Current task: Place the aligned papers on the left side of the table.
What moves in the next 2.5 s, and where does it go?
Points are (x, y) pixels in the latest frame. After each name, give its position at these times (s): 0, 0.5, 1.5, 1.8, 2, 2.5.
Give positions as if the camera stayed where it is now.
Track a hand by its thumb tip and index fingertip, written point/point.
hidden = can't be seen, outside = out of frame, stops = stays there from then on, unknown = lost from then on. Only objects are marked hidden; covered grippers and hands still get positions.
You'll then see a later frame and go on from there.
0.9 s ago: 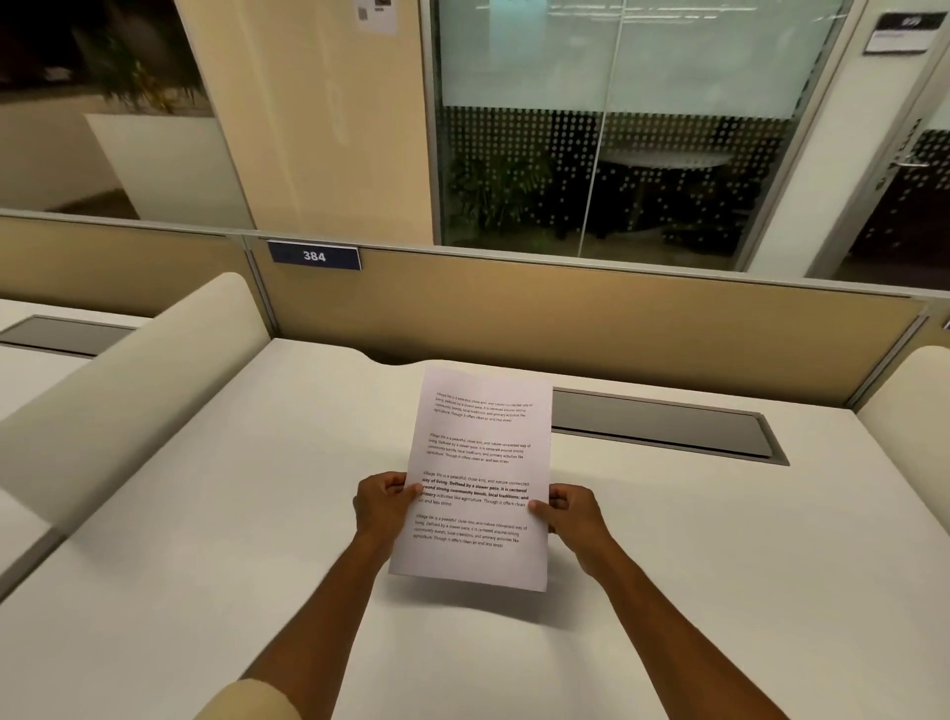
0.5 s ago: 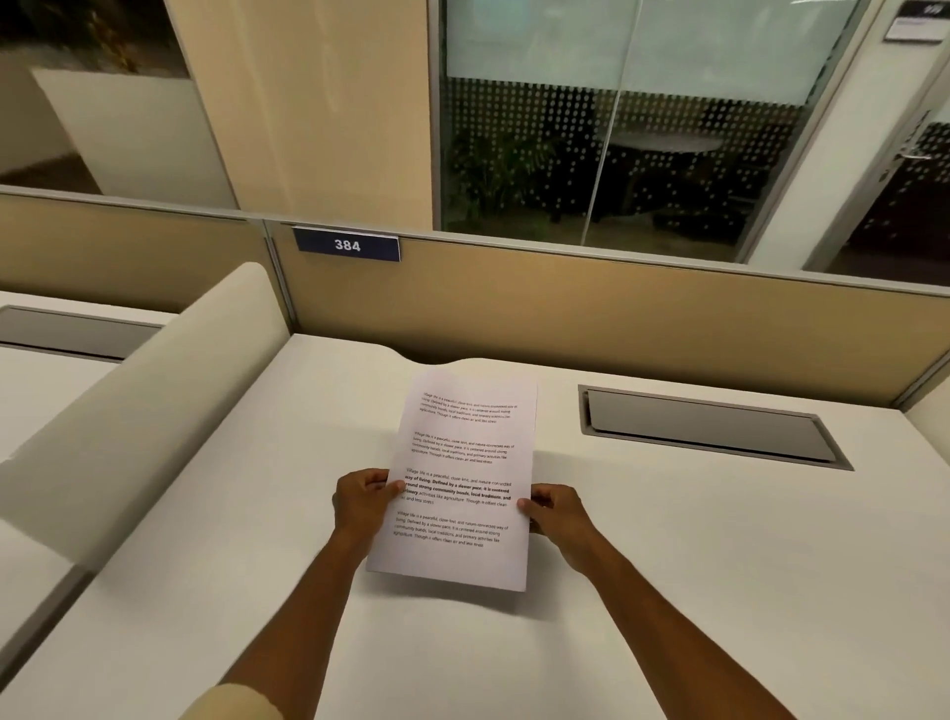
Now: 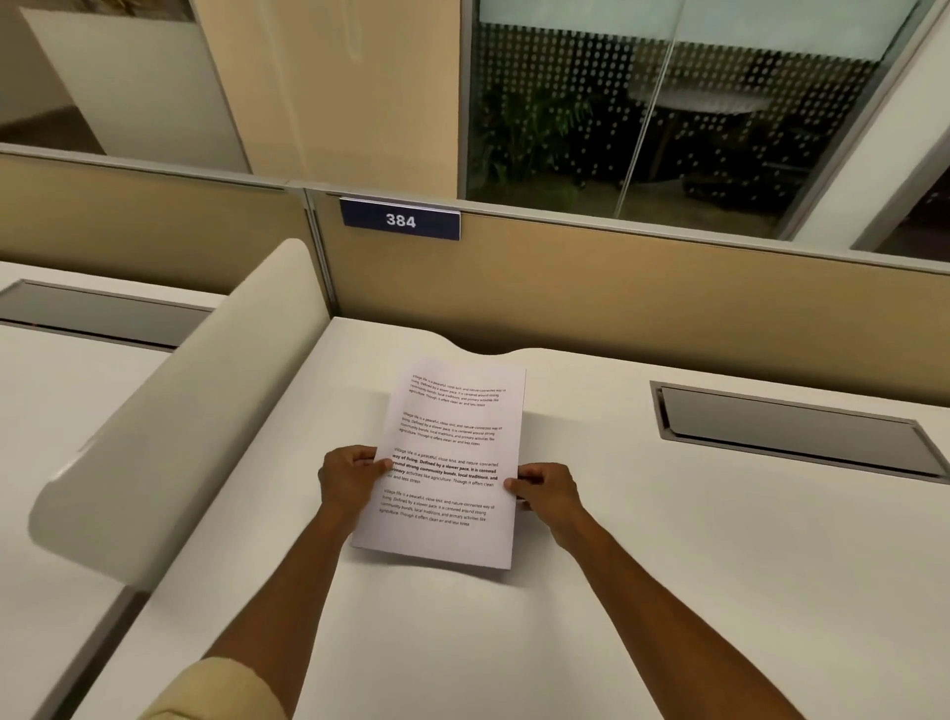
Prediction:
stack of printed white papers: (448, 460) (387, 421) (359, 380) stops
left hand: (392, 464)/(386, 459) (340, 421)/(327, 418) (303, 379)/(298, 381) (297, 378)/(299, 382) (293, 384)/(299, 384) (315, 376)/(307, 380)
right hand: (509, 486)/(508, 480) (436, 440)/(439, 439) (398, 398)/(405, 398) (398, 395)/(405, 396) (396, 394)/(404, 392) (417, 387)/(424, 391)

